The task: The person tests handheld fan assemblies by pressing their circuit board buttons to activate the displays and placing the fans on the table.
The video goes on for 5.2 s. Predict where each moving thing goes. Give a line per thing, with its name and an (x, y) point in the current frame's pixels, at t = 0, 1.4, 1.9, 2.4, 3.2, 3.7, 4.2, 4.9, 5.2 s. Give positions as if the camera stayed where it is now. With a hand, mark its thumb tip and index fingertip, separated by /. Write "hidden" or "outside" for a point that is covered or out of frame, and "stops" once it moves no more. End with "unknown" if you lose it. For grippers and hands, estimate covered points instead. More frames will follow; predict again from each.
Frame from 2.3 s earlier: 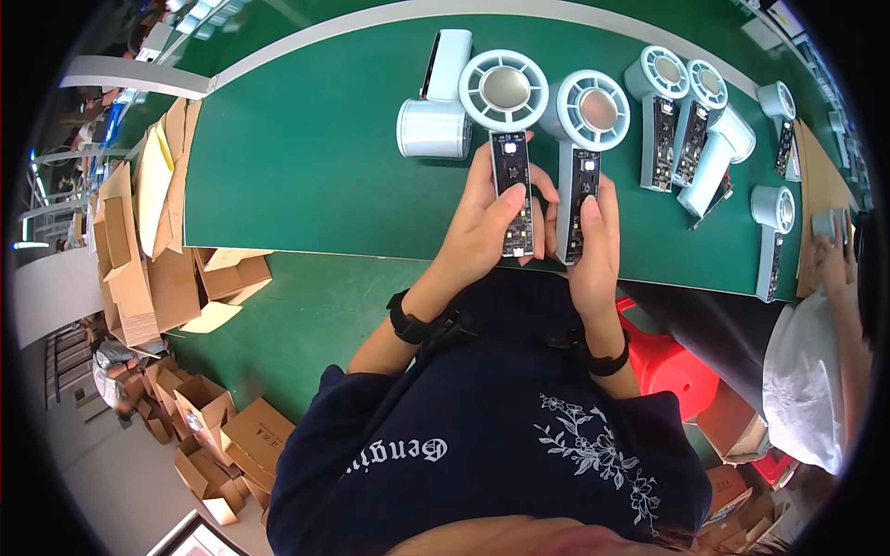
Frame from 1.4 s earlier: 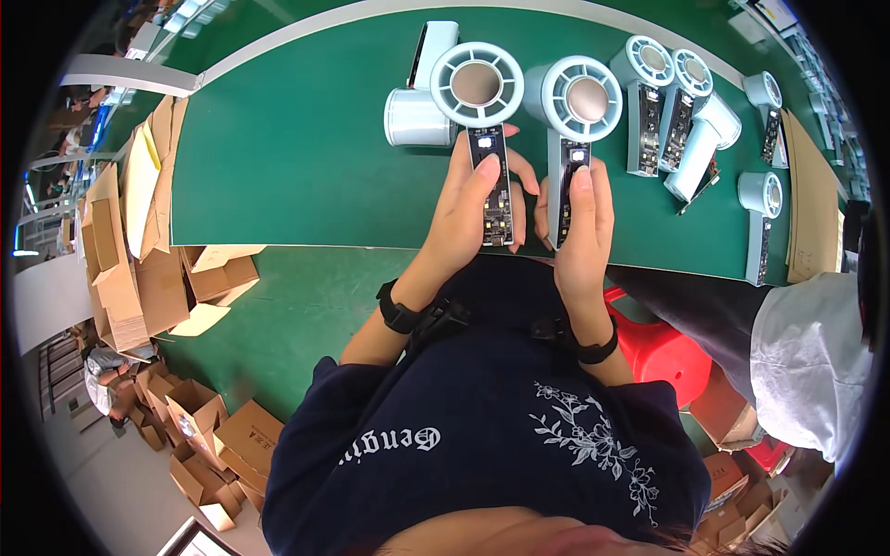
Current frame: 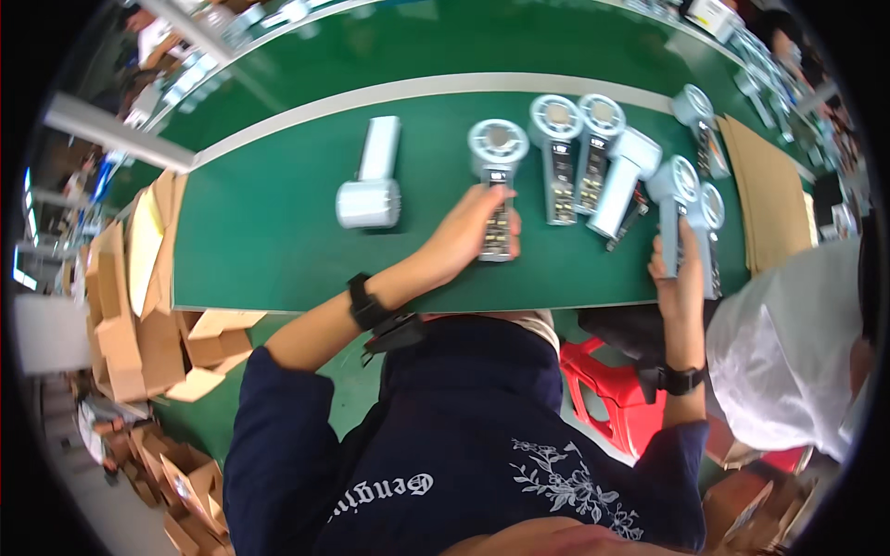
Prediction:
light blue handheld fan assembly: (496, 181) (519, 172) stops
light blue handheld fan assembly: (373, 178) (349, 204) (376, 202) (390, 216) (405, 212) stops
light blue handheld fan assembly: hidden (736, 86) (726, 80) (731, 71) (487, 229) (458, 209) stops
left hand: (486, 182)/(508, 192) (326, 219)/(329, 180) (369, 229)/(367, 181) (391, 255)/(381, 214) (407, 238)/(430, 207) (406, 233)/(423, 201) (413, 239)/(423, 203) (411, 239)/(425, 203) unknown
right hand: (687, 220)/(666, 225) (746, 100)/(752, 94) (723, 92)/(728, 94) (737, 81)/(735, 95) (521, 260)/(487, 259) (478, 239)/(458, 222) (483, 239)/(460, 234) (486, 241)/(462, 228) (484, 243)/(462, 226)

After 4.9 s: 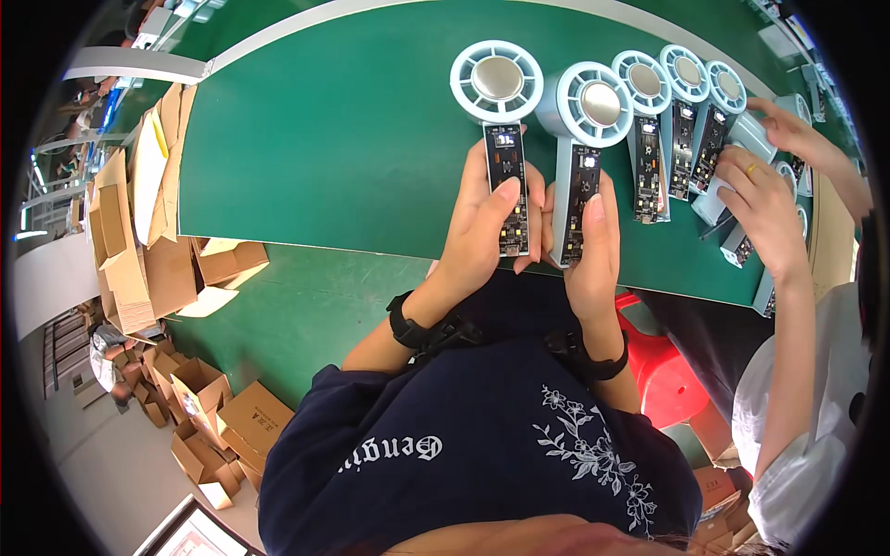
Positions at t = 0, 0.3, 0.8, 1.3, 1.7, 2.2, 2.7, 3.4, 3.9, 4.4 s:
light blue handheld fan assembly: (503, 138) (501, 137) (498, 136) (499, 135) (506, 137) (507, 141) (508, 139) (505, 146) (517, 155) (514, 148)
light blue handheld fan assembly: (584, 153) (585, 155) (584, 157) (591, 155) (589, 156) (591, 158) (590, 157) (590, 163) (597, 168) (597, 169)
right hand: (597, 196)/(562, 170) (594, 198)/(563, 168) (593, 196)/(561, 175) (598, 195)/(569, 170) (595, 196)/(568, 166) (600, 196)/(570, 171) (601, 195)/(567, 172) (600, 193)/(572, 176) stops

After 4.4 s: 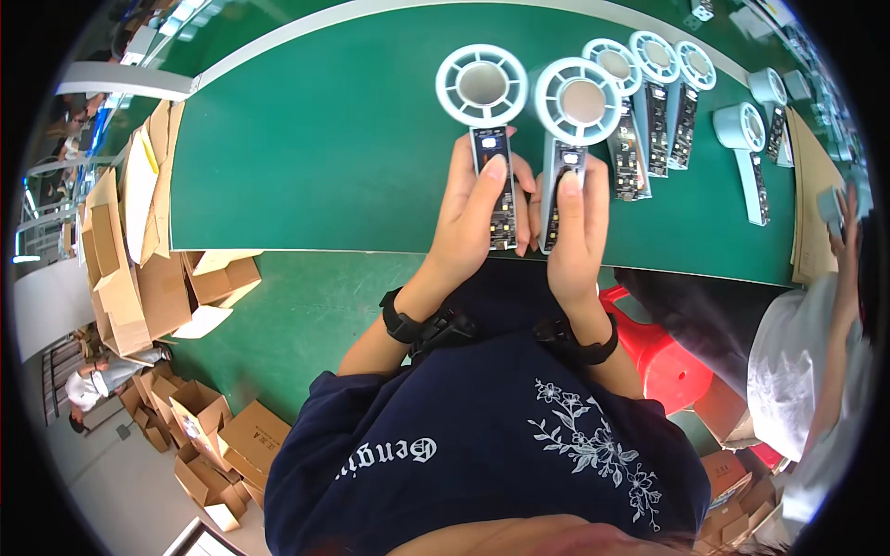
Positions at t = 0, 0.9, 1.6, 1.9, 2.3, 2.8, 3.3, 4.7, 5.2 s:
light blue handheld fan assembly: (488, 139) (703, 180) (704, 121) (717, 137) stops
light blue handheld fan assembly: (569, 150) (741, 222) (745, 171) (745, 180) stops
light blue handheld fan assembly: hidden hidden hidden hidden hidden hidden outside (446, 118) (452, 125)
light blue handheld fan assembly: hidden (804, 78) (804, 78) (804, 78) (804, 78) (758, 36) hidden (526, 129) (530, 130)
left hand: (489, 157)/(508, 130) (710, 200)/(705, 200) (726, 147)/(704, 137) (741, 169)/(735, 127) outside outside outside (461, 156)/(463, 125) (463, 162)/(455, 127)
right hand: (575, 178)/(551, 165) (747, 242)/(726, 246) (744, 182)/(739, 180) (781, 160)/(771, 154) (799, 76)/(800, 70) (752, 57)/(739, 22) (803, 123)/(789, 110) (550, 165)/(540, 118) (554, 164)/(527, 131)

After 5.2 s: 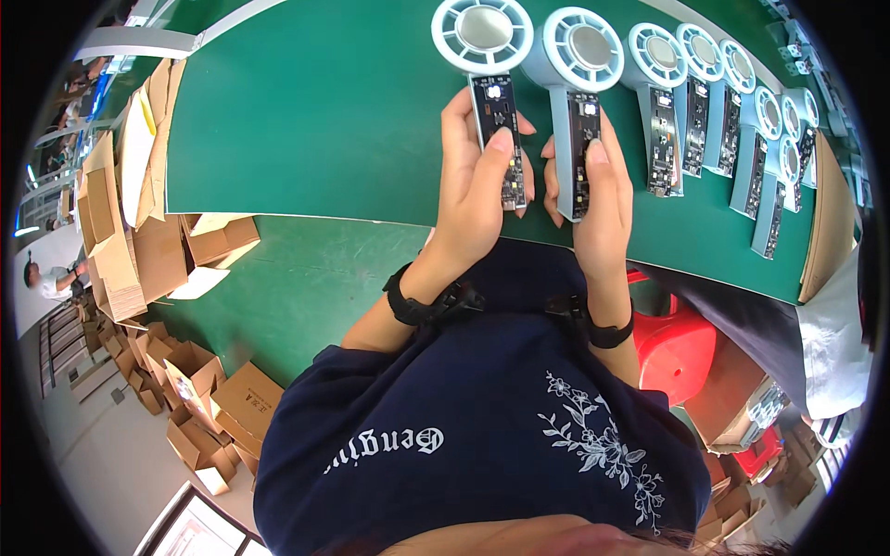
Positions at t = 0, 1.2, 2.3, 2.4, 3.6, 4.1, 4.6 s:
light blue handheld fan assembly: (492, 88) (512, 90) (507, 101) (507, 101) (498, 105) (500, 94) (752, 180)
light blue handheld fan assembly: (580, 104) (587, 103) (594, 109) (595, 110) (595, 117) (600, 107) (813, 248)
left hand: (503, 128)/(494, 90) (511, 126)/(502, 89) (497, 124)/(500, 90) (498, 123)/(501, 91) (498, 122)/(501, 97) (496, 118)/(503, 92) (752, 233)/(734, 198)
right hand: (600, 144)/(571, 105) (604, 143)/(573, 104) (606, 139)/(600, 95) (606, 139)/(600, 94) (608, 147)/(597, 102) (610, 140)/(598, 95) (789, 264)/(804, 244)

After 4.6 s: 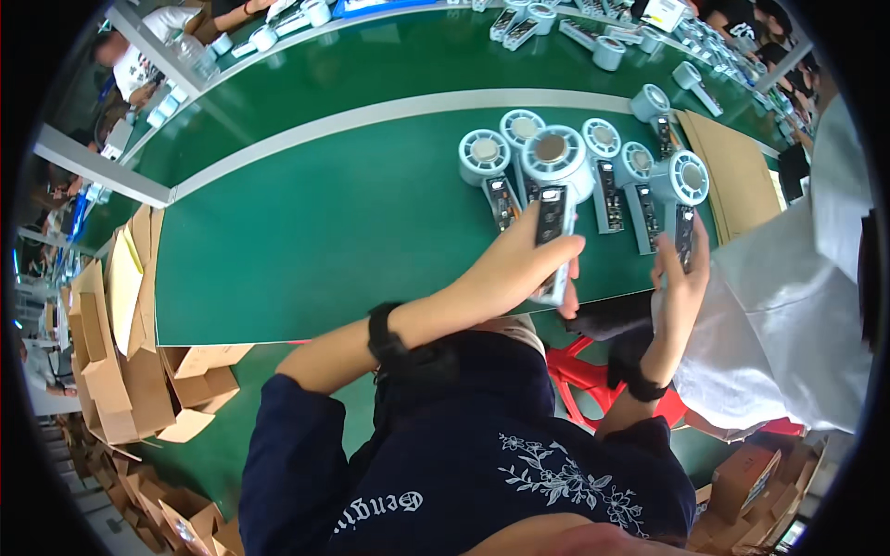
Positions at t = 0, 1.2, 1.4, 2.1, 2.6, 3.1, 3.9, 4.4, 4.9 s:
light blue handheld fan assembly: (553, 199) (586, 192) stops
light blue handheld fan assembly: (681, 207) (658, 180) stops
light blue handheld fan assembly: (595, 46) (595, 46) (548, 26) (521, 39) (339, 191) (341, 276) (356, 241) (366, 221) (373, 220)
light blue handheld fan assembly: (695, 86) (695, 86) (648, 50) (610, 18) (465, 106) (449, 217) (451, 202) stops
left hand: (578, 234)/(570, 220) (507, 66)/(510, 59) (510, 41)/(527, 29) (508, 81)/(506, 74) (362, 173)/(380, 188) (360, 263)/(388, 273) unknown
right hand: (666, 236)/(680, 211) (673, 89)/(679, 82) (678, 82)/(683, 67) (656, 80)/(666, 82) (561, 82)/(546, 107) (469, 244)/(444, 257) (458, 233)/(441, 220) stops

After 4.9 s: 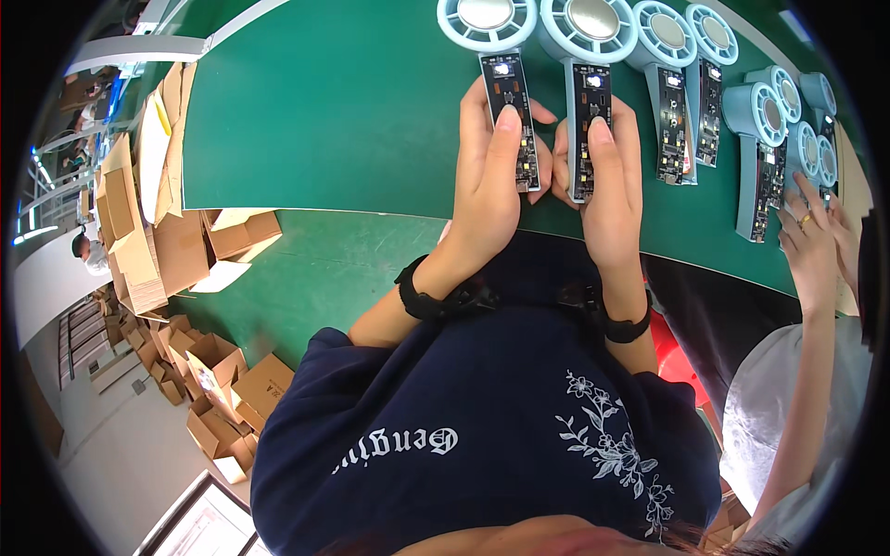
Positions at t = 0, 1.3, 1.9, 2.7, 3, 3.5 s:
light blue handheld fan assembly: (501, 67) (501, 72) (496, 83) (491, 94) stops
light blue handheld fan assembly: (590, 78) (593, 77) (592, 82) (598, 96) stops
right hand: (602, 124)/(579, 97) (607, 121)/(571, 113) (606, 119)/(571, 122) (606, 124)/(577, 130) (605, 126)/(580, 125) (609, 127)/(579, 134)

